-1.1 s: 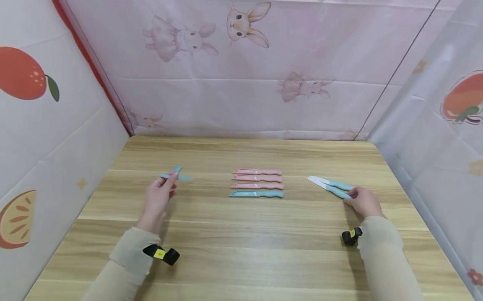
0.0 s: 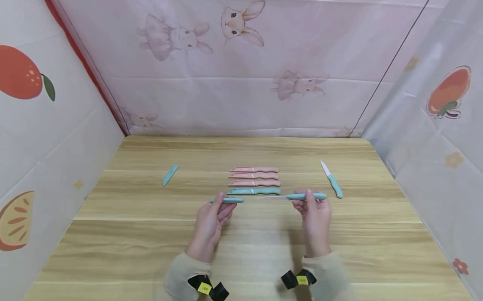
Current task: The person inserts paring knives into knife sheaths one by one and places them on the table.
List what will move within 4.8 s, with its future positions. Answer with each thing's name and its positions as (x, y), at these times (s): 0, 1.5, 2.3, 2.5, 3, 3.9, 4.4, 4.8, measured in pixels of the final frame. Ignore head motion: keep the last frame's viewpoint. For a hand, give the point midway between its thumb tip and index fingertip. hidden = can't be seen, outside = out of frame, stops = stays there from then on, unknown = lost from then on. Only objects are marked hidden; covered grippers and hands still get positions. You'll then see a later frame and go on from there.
teal paring knife: (294, 196) (275, 204) (273, 205) (272, 205) (270, 205) (268, 205) stops
left hand: (222, 194) (228, 198) stops
right hand: (306, 190) (286, 200) (284, 200) (283, 201) (282, 201) (279, 201) stops

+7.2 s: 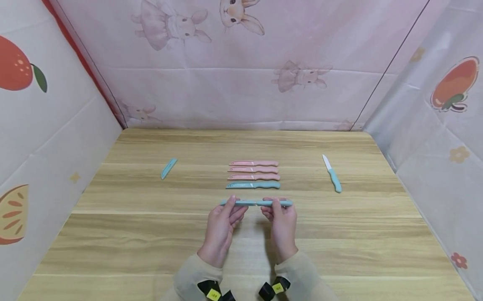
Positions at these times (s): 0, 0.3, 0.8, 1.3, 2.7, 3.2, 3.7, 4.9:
teal paring knife: (260, 203) (260, 204) (259, 200) (258, 191) stops
teal knife sheath: (238, 202) (239, 203) (239, 200) (240, 191) stops
teal knife sheath: (168, 168) (168, 168) (168, 168) (168, 168) (168, 168) (168, 168) (170, 166) (190, 166)
left hand: (233, 197) (234, 198) (231, 194) (221, 188) (223, 199) (216, 191) (162, 172) (188, 165)
right hand: (272, 199) (271, 200) (272, 195) (282, 189) (272, 195) (277, 194) (304, 184) (337, 176)

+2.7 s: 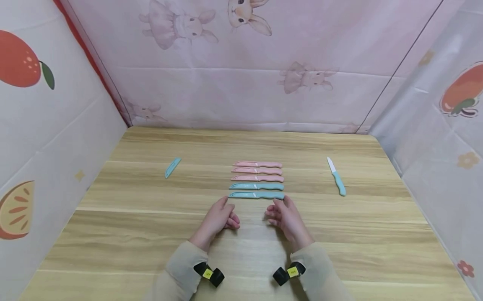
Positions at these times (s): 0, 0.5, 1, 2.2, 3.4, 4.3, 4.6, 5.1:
teal paring knife: (337, 176) (337, 176) (337, 176) (337, 176) (341, 178) (286, 200) (284, 200) (280, 203)
teal knife sheath: (173, 167) (173, 167) (175, 165) (195, 166) (219, 194) (236, 201) stops
left hand: (227, 200) (220, 192) (166, 172) (193, 165) (214, 191) (230, 197) stops
right hand: (276, 196) (281, 195) (309, 186) (342, 179) (347, 174) (299, 195) (296, 196) (292, 199)

